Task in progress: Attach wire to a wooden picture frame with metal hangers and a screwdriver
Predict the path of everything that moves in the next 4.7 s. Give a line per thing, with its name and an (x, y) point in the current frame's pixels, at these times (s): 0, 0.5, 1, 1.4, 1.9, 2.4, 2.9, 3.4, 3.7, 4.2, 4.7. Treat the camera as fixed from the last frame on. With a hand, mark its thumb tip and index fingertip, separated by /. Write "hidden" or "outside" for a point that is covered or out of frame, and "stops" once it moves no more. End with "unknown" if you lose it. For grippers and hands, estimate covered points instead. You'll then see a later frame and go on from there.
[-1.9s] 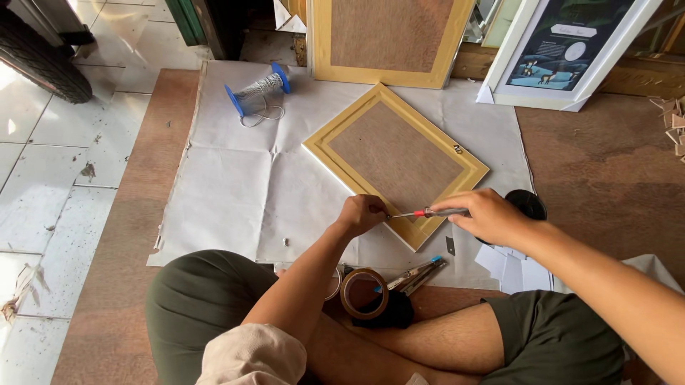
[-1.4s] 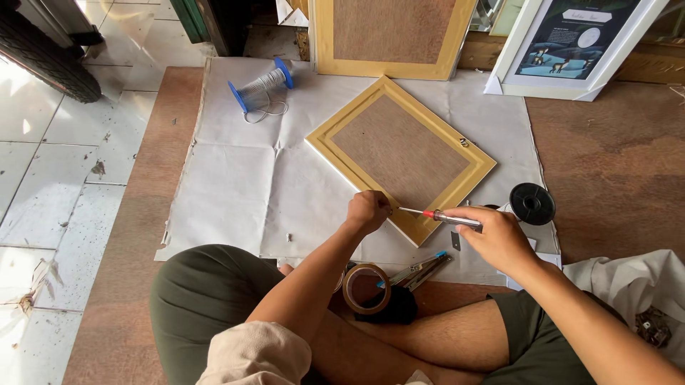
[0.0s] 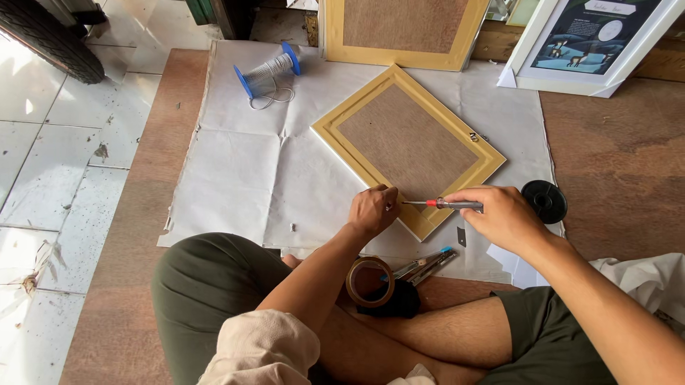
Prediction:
screwdriver with red collar: (441, 203) (434, 198) (429, 200) (423, 196) (413, 195) (402, 199) (413, 191) (408, 188) (393, 184) (401, 186) (404, 186)
left hand: (394, 208)/(389, 208) (393, 206)/(395, 205) (391, 205)/(394, 204) (391, 206)/(393, 202) (392, 206)/(394, 202) (391, 213)/(390, 202) (386, 217)/(386, 209) (383, 210)/(388, 191) stops
right hand: (468, 213)/(450, 201) (457, 202)/(439, 194) (453, 205)/(436, 196) (444, 199)/(426, 193) (443, 194)/(417, 197) (399, 189)/(417, 171) (431, 195)/(401, 178) (421, 182)/(404, 181) (394, 172)/(392, 178) (408, 186)/(409, 185) (405, 166)/(417, 179)

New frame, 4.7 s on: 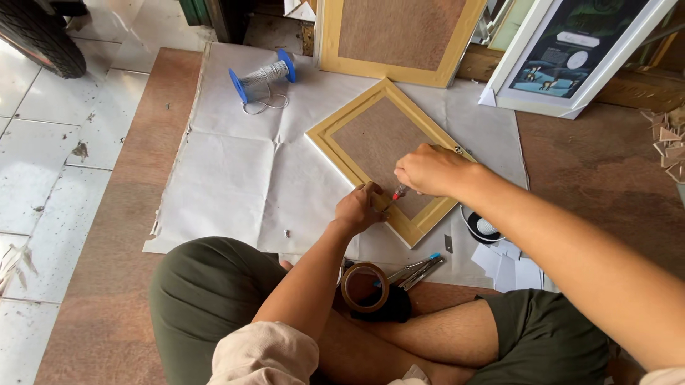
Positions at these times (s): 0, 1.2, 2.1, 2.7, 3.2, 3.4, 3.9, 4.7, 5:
small wooden picture frame: (394, 158) (394, 158) (394, 160) (403, 168) (407, 171) (407, 167) stops
screwdriver with red collar: (399, 192) (395, 187) (394, 182) (386, 190) (371, 172) (370, 165) (360, 161) (352, 169) (358, 165)
small metal ring hanger: (384, 211) (384, 211) (384, 212) (359, 208) (349, 193) stops
left hand: (385, 220)/(380, 195) (387, 218)/(379, 191) (394, 220)/(380, 192) (376, 231)/(360, 168) (365, 203)/(324, 163) (359, 199)/(332, 167) stops
right hand: (401, 174)/(411, 186) (405, 178)/(395, 184) (405, 173)/(393, 173) (411, 182)/(387, 180) (391, 164)/(371, 168) (386, 154)/(368, 159) (369, 146)/(362, 151) (339, 153)/(350, 150) (349, 149)/(355, 159)

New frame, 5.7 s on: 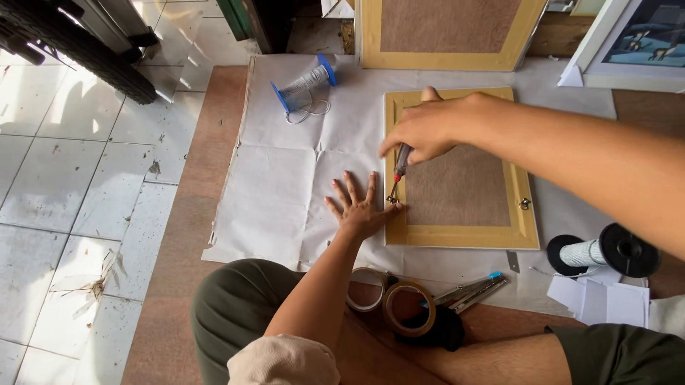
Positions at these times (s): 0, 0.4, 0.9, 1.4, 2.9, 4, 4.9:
screwdriver with red collar: (399, 171) (393, 169) (398, 178) (391, 174) (394, 188) (391, 194) (389, 209)
right hand: (411, 159)/(392, 160) (408, 158)/(389, 157) (403, 168)/(394, 175) (400, 162)/(417, 174) (397, 170)/(409, 162) (407, 181)/(401, 179) (401, 188)/(386, 156)

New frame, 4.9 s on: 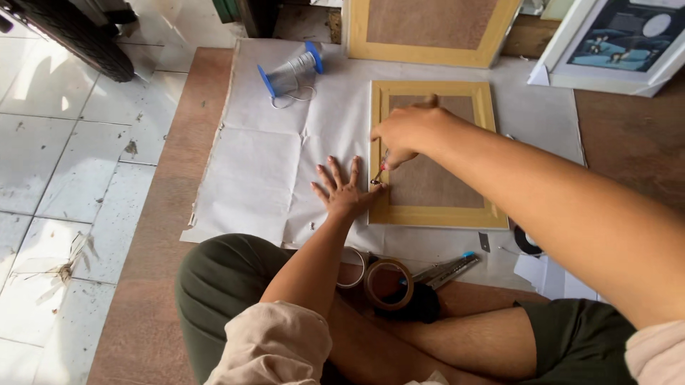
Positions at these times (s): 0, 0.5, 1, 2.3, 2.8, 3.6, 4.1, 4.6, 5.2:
screwdriver with red collar: (383, 165) (393, 175) (427, 259) stops
black spool of white cord: (530, 237) (530, 237) (530, 237) hidden hidden (556, 239) (576, 234) (595, 275) outside
length of white cord: hidden hidden hidden hidden hidden hidden hidden outside (511, 171)
left hand: (386, 185)/(354, 158) (381, 198)/(355, 159) (482, 227)/(483, 227) (586, 242)/(582, 220) unknown
right hand: (386, 169)/(371, 140) (407, 169)/(403, 176) (646, 204)/(634, 206) (519, 172)/(499, 178) (299, 234)/(283, 237) (614, 202)/(576, 211) (595, 216)/(591, 214) outside (665, 197)/(653, 204)

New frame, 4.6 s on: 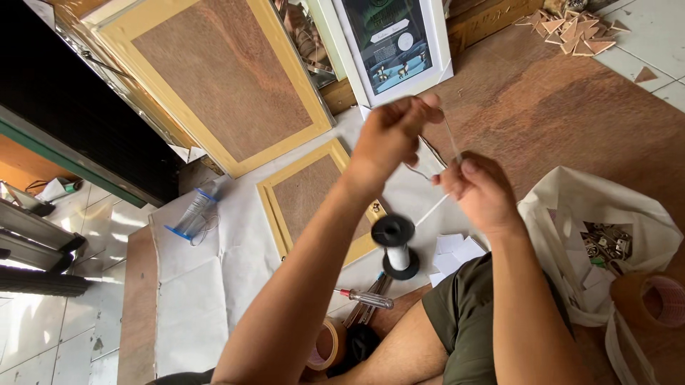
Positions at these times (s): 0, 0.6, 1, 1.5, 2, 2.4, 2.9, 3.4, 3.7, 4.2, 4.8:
black spool of white cord: (397, 248) (483, 196) (363, 288) stops
small metal cutter blade: (390, 258) (390, 258) (390, 258) (390, 258) hidden hidden hidden (355, 226) (301, 274) (297, 259) (292, 238)
length of white cord: (451, 139) (330, 205) (338, 227) (289, 245) (257, 249) (315, 267) (332, 259) (304, 262) (292, 258) (284, 261) (289, 246)
left hand: (431, 105)/(440, 123) (218, 255)/(221, 262) (248, 259)/(240, 252) (284, 245)/(295, 259) (122, 265)/(135, 267) (303, 248)/(274, 235) (318, 252)/(326, 264) (288, 258)/(296, 263) (280, 254)/(287, 259) (270, 258)/(276, 259) (282, 247)/(294, 254)
right hand: (470, 160)/(457, 180) (440, 158)/(441, 166) (411, 194)/(416, 195) (309, 259)/(311, 248) (365, 226)/(365, 240) (330, 256)/(332, 265) (374, 260)/(396, 260) (347, 237)/(359, 235) (301, 286)/(298, 283) (289, 265)/(287, 268) (302, 248)/(306, 248)

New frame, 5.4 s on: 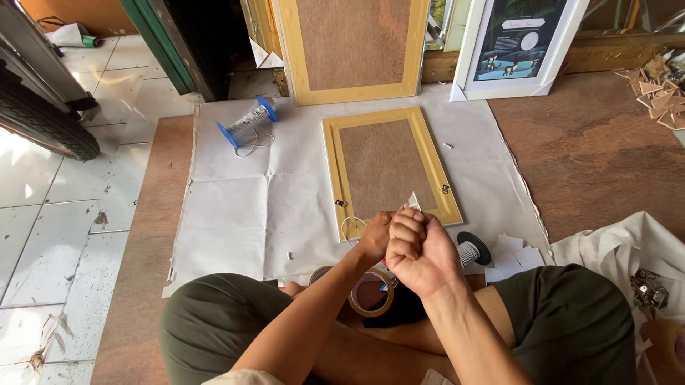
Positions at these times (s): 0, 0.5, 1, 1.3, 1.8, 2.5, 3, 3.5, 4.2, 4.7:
small wooden picture frame: (389, 169) (389, 169) (389, 169) (389, 169) (389, 169) (403, 169) stops
small metal cutter blade: (413, 201) (453, 210) (481, 217) (481, 217) (481, 217) (481, 217) (481, 217) (481, 217) hidden hidden
length of white cord: (353, 222) (387, 216) (364, 187) (384, 198) (384, 208) (388, 232) (385, 235) (378, 230) (380, 207) (395, 199)
small metal ring hanger: (340, 202) (340, 202) (340, 202) (340, 202) (340, 202) hidden hidden (360, 202) (374, 205) (374, 205)
left hand: (409, 218)/(399, 238) (379, 190)/(381, 217) (357, 181)/(370, 190) (381, 193)/(387, 204) (380, 180)/(381, 202) (364, 211)/(362, 210) (360, 210)/(360, 208) (356, 217)/(362, 205) (332, 183)/(333, 184) (359, 184)/(358, 183)
right hand: (416, 217)/(422, 220) (523, 143)/(519, 156) (405, 183)/(398, 181) (394, 194)/(387, 196) (403, 185)/(394, 183) (387, 205)/(386, 199) (377, 212)/(376, 209) (375, 209)/(369, 206) (414, 210)/(427, 223) (420, 176)/(414, 181)

